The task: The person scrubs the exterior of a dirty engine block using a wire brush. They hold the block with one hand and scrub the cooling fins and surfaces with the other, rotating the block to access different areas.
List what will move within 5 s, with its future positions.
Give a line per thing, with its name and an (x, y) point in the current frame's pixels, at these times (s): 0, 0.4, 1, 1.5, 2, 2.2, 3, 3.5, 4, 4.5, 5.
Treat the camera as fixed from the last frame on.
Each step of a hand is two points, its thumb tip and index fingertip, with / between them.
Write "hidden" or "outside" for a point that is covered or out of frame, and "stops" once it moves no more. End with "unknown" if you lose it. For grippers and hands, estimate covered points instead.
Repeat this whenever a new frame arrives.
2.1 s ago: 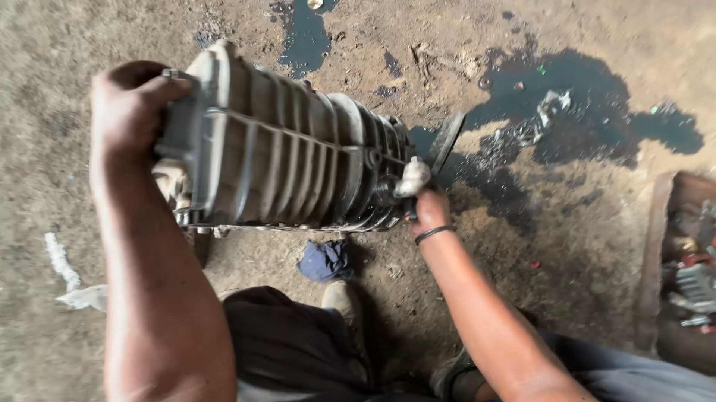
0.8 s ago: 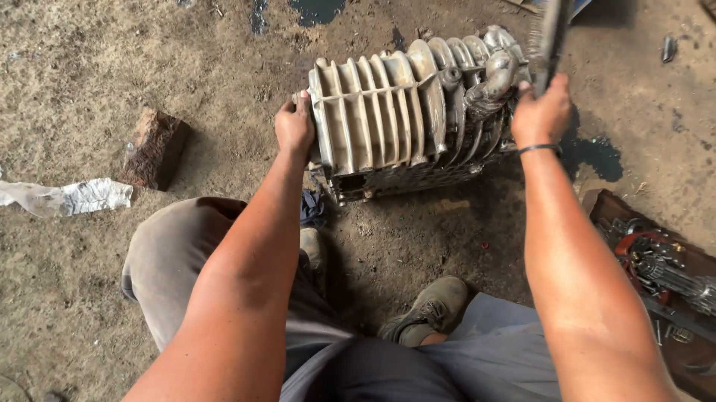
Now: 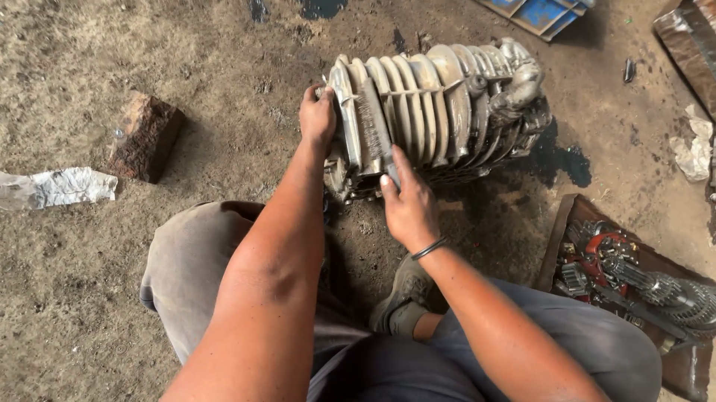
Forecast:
wire brush: (378, 128) (368, 111) (356, 76) (396, 133) (397, 150) (375, 62) (389, 157) (376, 115) (360, 81) (345, 66) (367, 71)
left hand: (328, 90)/(319, 86) (328, 90)/(317, 87) (324, 86)/(322, 86) (317, 84)/(311, 92) (316, 83)/(313, 93) (319, 78)/(315, 89) (316, 86)/(314, 99) (315, 82)/(311, 91) (304, 85)/(316, 93) (316, 83)/(315, 94) (314, 84)/(312, 92)
right hand: (383, 178)/(396, 140) (371, 165)/(383, 126) (363, 120)/(369, 85) (400, 186)/(411, 147) (407, 209)/(415, 158) (394, 112)/(395, 69) (397, 215)/(407, 163) (391, 185)/(399, 132) (376, 143)/(379, 88) (373, 118)/(371, 74) (386, 118)/(388, 79)

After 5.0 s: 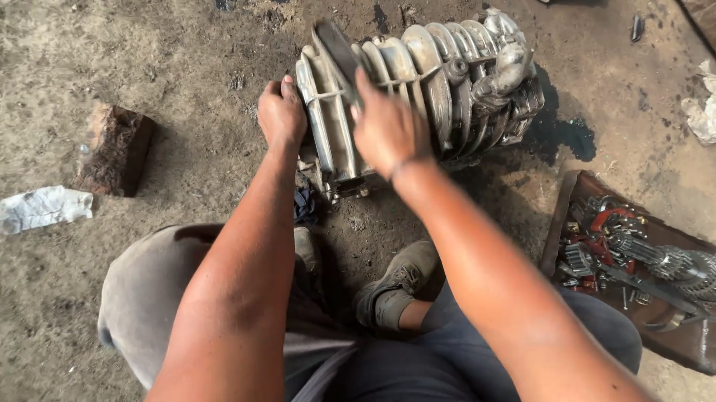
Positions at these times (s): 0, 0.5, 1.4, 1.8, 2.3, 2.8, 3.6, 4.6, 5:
ribbed metal engine block: (417, 98) (421, 97) (415, 101) (416, 110) (418, 107) (417, 106) (415, 111) (408, 112) (405, 107)
wire brush: (341, 64) (361, 125) (359, 65) (388, 136) (404, 172) (408, 178) (406, 102) (428, 171) (414, 69)
right hand: (366, 116)/(366, 70) (384, 198)/(389, 141) (380, 124)/(384, 76) (400, 189)/(411, 145) (412, 215)/(423, 168) (419, 225)/(430, 180) (419, 175)/(429, 125) (437, 217)/(451, 175) (419, 119)/(433, 79)

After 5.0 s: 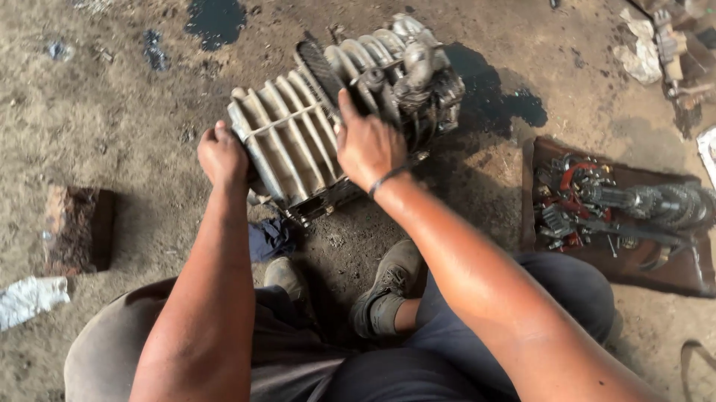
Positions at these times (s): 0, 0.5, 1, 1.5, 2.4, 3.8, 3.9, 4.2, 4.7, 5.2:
wire brush: (324, 80) (395, 151) (381, 150) (387, 150) (354, 98) (399, 166) (404, 160) (355, 91) (364, 110) (372, 117)
left hand: (219, 123)/(225, 131) (243, 134)/(235, 143) (355, 165)/(310, 104) (329, 124)/(297, 81) (323, 117)/(291, 82) (320, 117)/(283, 88) stops
right hand: (343, 123)/(346, 85) (406, 187)/(425, 161) (390, 188)/(406, 169) (405, 187)/(414, 202) (382, 134)/(399, 146) (410, 196)/(425, 198) (417, 192)/(427, 199) (383, 134)/(394, 141) (387, 150)/(393, 164) (401, 159)/(409, 158)

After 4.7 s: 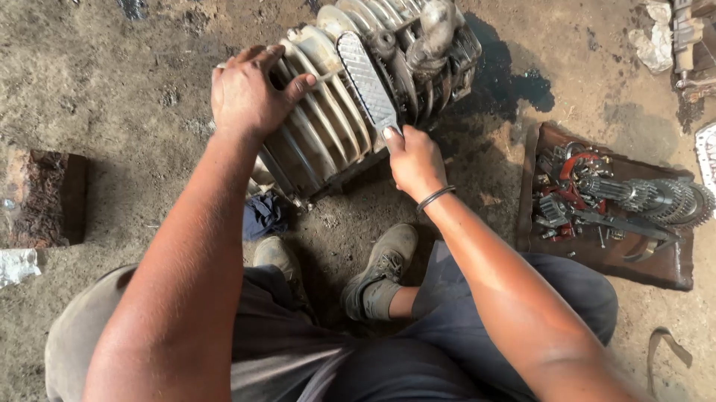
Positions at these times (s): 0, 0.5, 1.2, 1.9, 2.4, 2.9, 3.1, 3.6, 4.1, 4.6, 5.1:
wire brush: (368, 85) (377, 94) (398, 144) (371, 48) (357, 27) (358, 31) (371, 46) (376, 48) (353, 26) (357, 29) (383, 63)
left hand: (315, 87)/(275, 49) (316, 89)/(278, 51) (307, 83)/(269, 46) (328, 86)/(279, 39) (330, 81)/(278, 33) (330, 85)/(278, 39) (331, 88)/(280, 41) (333, 89)/(283, 47) (338, 92)/(284, 46) (339, 95)/(291, 54) (336, 102)/(287, 56)
right hand: (390, 132)/(395, 147) (405, 143)/(414, 142) (412, 191)/(422, 192) (393, 97)/(401, 120) (381, 72)/(400, 99) (379, 70)/(394, 94) (397, 89)/(408, 112) (404, 91)/(415, 121) (383, 64)/(401, 92) (382, 63)/(400, 91) (405, 121)/(413, 85)

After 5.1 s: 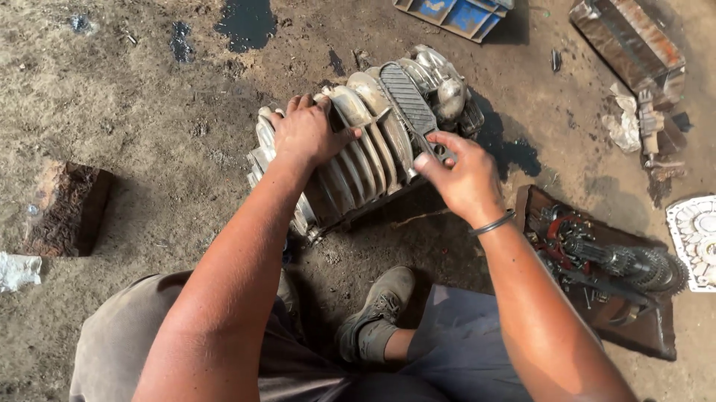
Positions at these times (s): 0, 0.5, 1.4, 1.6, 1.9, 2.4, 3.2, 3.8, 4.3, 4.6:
ribbed metal engine block: (365, 141) (373, 139) (374, 140) (370, 135) (373, 131) (374, 129) (378, 131) (370, 135) stops
wire brush: (411, 109) (409, 97) (423, 114) (429, 113) (431, 96) (430, 87) (436, 86) (426, 72) (430, 89) (434, 81)
left hand: (364, 139)/(323, 97) (354, 165)/(324, 94) (357, 163)/(322, 94) (355, 159)/(319, 94) (354, 156)/(318, 90) (353, 147)/(316, 88) (358, 151)/(326, 98) stops
right hand: (427, 159)/(435, 129) (421, 152)/(424, 114) (437, 188)/(445, 148) (420, 183)/(437, 147) (431, 169)/(446, 133) (420, 147)/(439, 115) (423, 142)/(442, 116) (421, 115)/(434, 83) (429, 141)/(445, 111) (422, 126)/(438, 102)

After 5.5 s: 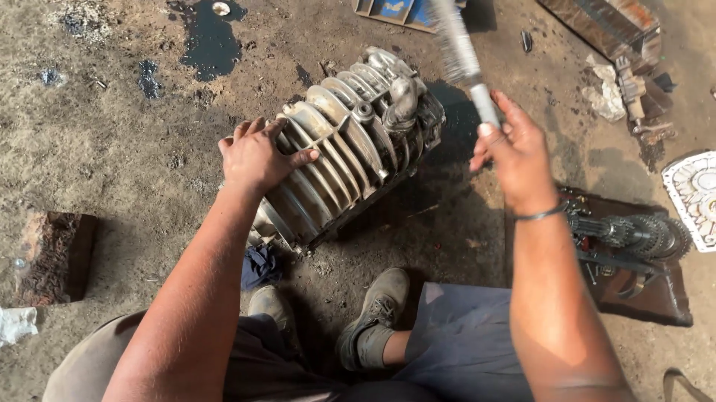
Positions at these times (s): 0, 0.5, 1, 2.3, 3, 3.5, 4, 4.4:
ribbed metal engine block: (340, 150) (330, 150) (332, 144) (327, 151) (326, 146) (326, 145) (322, 146) (318, 147)
wire brush: (462, 56) (408, 87) (391, 66) (410, 85) (413, 81) (417, 79) (423, 105) (414, 159)
left hand: (318, 161)/(280, 119) (310, 145)/(270, 118) (304, 144)/(264, 116) (300, 146)/(259, 119) (305, 144)/(265, 117) (305, 144)/(265, 115) (300, 147)/(260, 117) (298, 141)/(256, 114)
right hand: (484, 129)/(484, 102) (440, 109)/(452, 117) (415, 88)/(442, 115) (434, 106)/(448, 126) (438, 104)/(455, 127) (432, 90)/(446, 112) (448, 130)/(451, 143) (414, 184)/(407, 191)

